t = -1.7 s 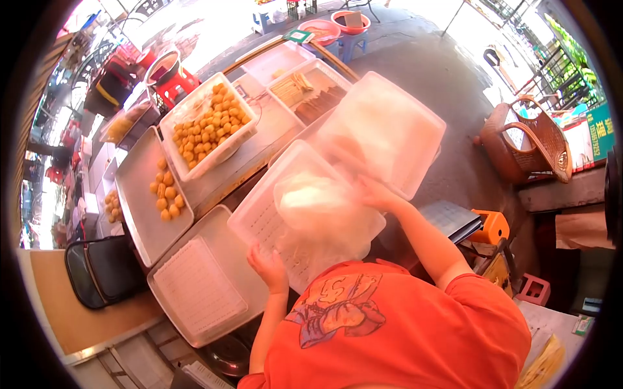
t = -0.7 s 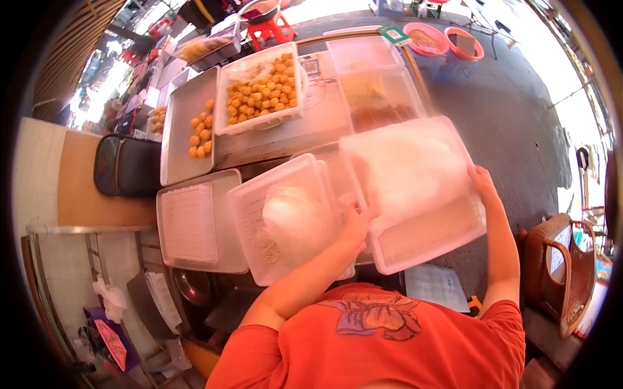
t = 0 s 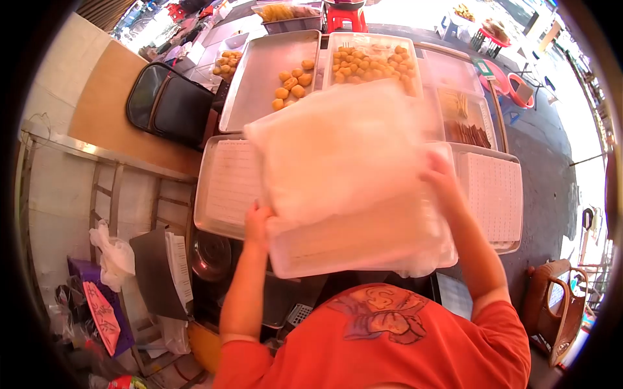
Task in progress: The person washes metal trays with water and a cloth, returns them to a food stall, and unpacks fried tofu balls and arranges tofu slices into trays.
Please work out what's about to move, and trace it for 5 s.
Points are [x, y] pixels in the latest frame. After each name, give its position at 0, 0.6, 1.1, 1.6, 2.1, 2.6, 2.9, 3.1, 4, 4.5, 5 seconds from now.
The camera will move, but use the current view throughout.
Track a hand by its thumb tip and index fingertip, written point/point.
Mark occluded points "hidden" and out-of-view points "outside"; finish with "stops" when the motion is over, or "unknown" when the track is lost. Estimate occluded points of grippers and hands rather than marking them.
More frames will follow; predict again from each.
white perforated plastic basket holding a bagged bundle: [433, 229] [433, 229] [433, 229] [405, 209] [412, 206] [372, 163] [365, 140] [368, 152] [369, 188] [354, 188] [353, 185]
white plastic basket covered with a cloth: [346, 180] [242, 195] stops
empty white perforated plastic basket: [489, 197] [489, 197] [489, 197] [492, 202] [518, 200] [484, 177] [413, 185] [410, 206] hidden hidden hidden
thin white plastic bag: hidden hidden [459, 220] [459, 220] [459, 220] [459, 220] [459, 220] [459, 220] [447, 209] [495, 209] [420, 241]
left hand: [271, 210]/[275, 199] [201, 220]/[206, 217] [336, 231]/[325, 209] [351, 244]/[347, 236] [350, 240]/[352, 229] [269, 227]/[281, 209] [275, 211]/[285, 192] [299, 210]/[307, 198] [324, 235]/[325, 225] [301, 223]/[294, 219] [418, 270]/[390, 230]
right hand: [421, 175]/[417, 150] [275, 181]/[275, 170] [496, 229]/[497, 230] [497, 236]/[485, 232] [547, 213]/[545, 211] [471, 206]/[479, 198] [369, 223]/[375, 214] [368, 241]/[370, 229] [438, 231]/[452, 215] [501, 213]/[495, 204] [436, 251]/[421, 214]

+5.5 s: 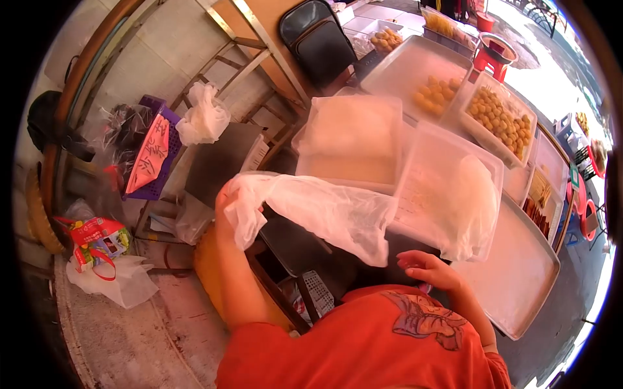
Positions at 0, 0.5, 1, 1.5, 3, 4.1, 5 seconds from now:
thin white plastic bag: [307, 209] [227, 79] [252, 97] [271, 99] hidden hidden hidden
large rectangular metal tray: [501, 267] [501, 267] [501, 267] [506, 266] [498, 297] [561, 339] hidden
left hand: [248, 192]/[253, 185] [188, 54]/[199, 57] [228, 78]/[223, 69] [397, 233]/[387, 230] [420, 247]/[401, 254] [560, 349]/[559, 348] unknown
right hand: [409, 272]/[401, 258] [357, 219]/[360, 211] [468, 279]/[474, 279] [488, 276]/[487, 276] [476, 348]/[470, 349] [541, 377]/[538, 376] unknown

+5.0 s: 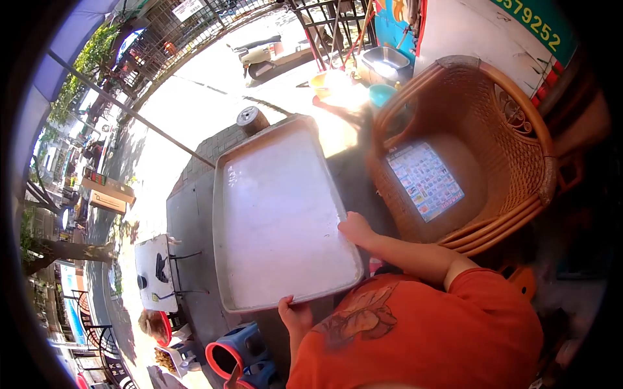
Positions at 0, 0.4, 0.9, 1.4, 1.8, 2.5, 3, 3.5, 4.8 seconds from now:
large rectangular metal tray: [282, 219] [258, 110] [299, 39] [337, 8] [351, 17] [366, 39] [357, 45] [360, 59] [364, 66]
white washcloth: hidden hidden hidden hidden hidden hidden [388, 71] [368, 39] [369, 36]
faucet handle: hidden hidden hidden [385, 2] [384, 0] [392, 8] hidden hidden [404, 19]
left hand: [290, 298]/[289, 287] [242, 171]/[249, 170] [280, 66]/[278, 64] [324, 19]/[324, 19] [331, 26]/[332, 27] [336, 39]/[337, 40] [327, 36]/[329, 38] [326, 60]/[326, 60] [332, 71]/[333, 71]
right hand: [342, 223]/[346, 221] [298, 138]/[301, 137] [319, 69]/[321, 69] [348, 39]/[347, 42] [396, 20]/[401, 21] [405, 23]/[408, 22] [387, 75]/[393, 74] [360, 43]/[362, 41] [409, 23]/[410, 21]

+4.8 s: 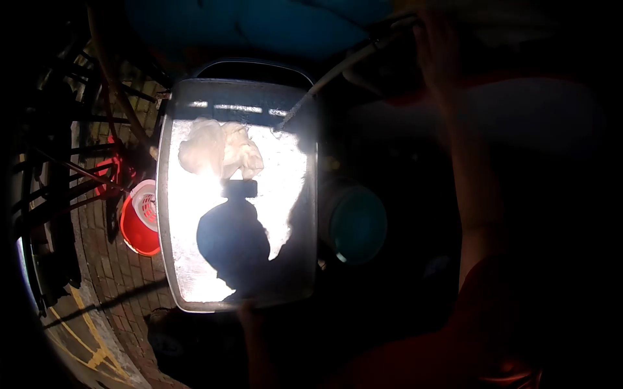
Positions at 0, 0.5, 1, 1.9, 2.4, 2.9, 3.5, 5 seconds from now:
white washcloth: [222, 149] [222, 149] [174, 114] [278, 95] [247, 77] [315, 105] [304, 219] hidden
left hand: [252, 301]/[252, 297] [255, 303]/[257, 302] [240, 301]/[242, 297] [237, 295]/[232, 287] [237, 297]/[233, 291] [236, 298]/[234, 289] [245, 292]/[240, 282] [253, 287]/[242, 278]
right hand: [419, 31]/[421, 14] [280, 119]/[276, 96] [186, 113]/[175, 112] [264, 93]/[254, 87] [267, 83]/[247, 80] [321, 113]/[316, 106] [303, 226]/[306, 222] [186, 98]/[194, 81]

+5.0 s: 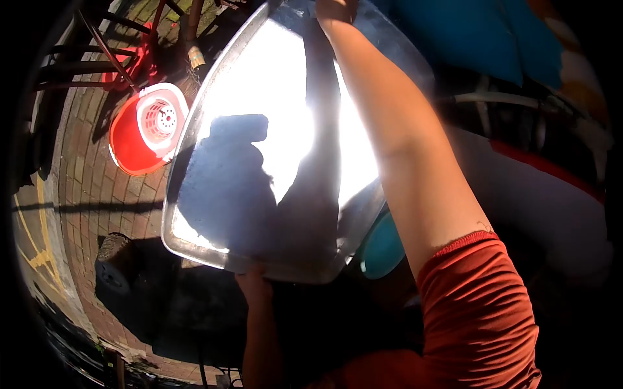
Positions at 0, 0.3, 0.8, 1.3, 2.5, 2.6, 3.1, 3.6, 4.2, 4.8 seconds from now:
large rectangular metal tray: [292, 146] [290, 140] [294, 139] [298, 140] [277, 133] [275, 133] [297, 123] [307, 135] [279, 132] [307, 157]
white washcloth: hidden hidden [300, 3] [227, 122] outside outside [393, 35] [274, 170] [369, 110] [382, 145]
left hand: [261, 267]/[249, 250] [264, 264]/[251, 248] [267, 260]/[257, 247] [261, 258]/[253, 246] [229, 249]/[231, 248] [225, 247]/[228, 248] [230, 229]/[229, 221] [207, 223]/[228, 205] [199, 225]/[200, 213] [240, 385]/[174, 366]
right hand: [300, 1]/outside outside outside [185, 135]/[209, 100] outside outside [381, 40]/[384, 31] [280, 186]/[281, 164] [362, 118]/[364, 99] [367, 167]/[380, 144]

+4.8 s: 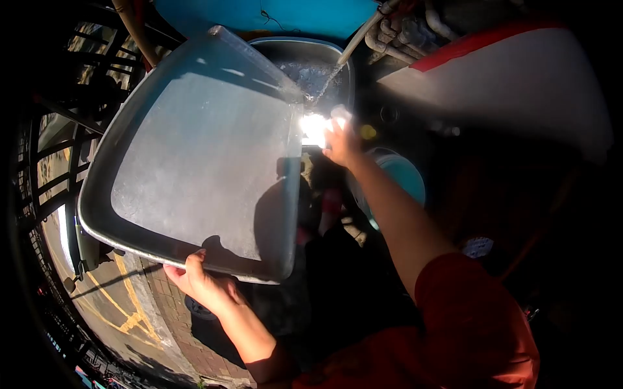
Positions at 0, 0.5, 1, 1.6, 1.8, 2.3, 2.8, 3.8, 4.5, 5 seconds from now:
large rectangular metal tray: [202, 160] [163, 169] [142, 262] [244, 323] [325, 346] [413, 354] [405, 358] [491, 320] [536, 305] [529, 297]
white washcloth: [336, 123] [336, 136] [336, 136] [336, 136] [336, 136] [336, 136] hidden hidden hidden hidden
faucet handle: hidden outside [400, 1] [412, 14] [412, 14] hidden hidden hidden hidden hidden
left hand: [196, 255]/[176, 249] [176, 317]/[150, 310] [182, 386]/[163, 380] [213, 346]/[218, 340] [293, 347]/[293, 344] [403, 375]/[397, 369] [416, 300]/[415, 302] [517, 295]/[509, 291] [544, 280]/[543, 280] [534, 286]/[533, 284]
right hand: [325, 144]/[326, 123] outside [407, 17]/outside [330, 351]/[325, 342] [360, 362]/[351, 353] [385, 369]/[383, 365] [397, 369]/[396, 366] [476, 341]/[474, 337] [526, 325]/[524, 323] [516, 313]/[514, 314]

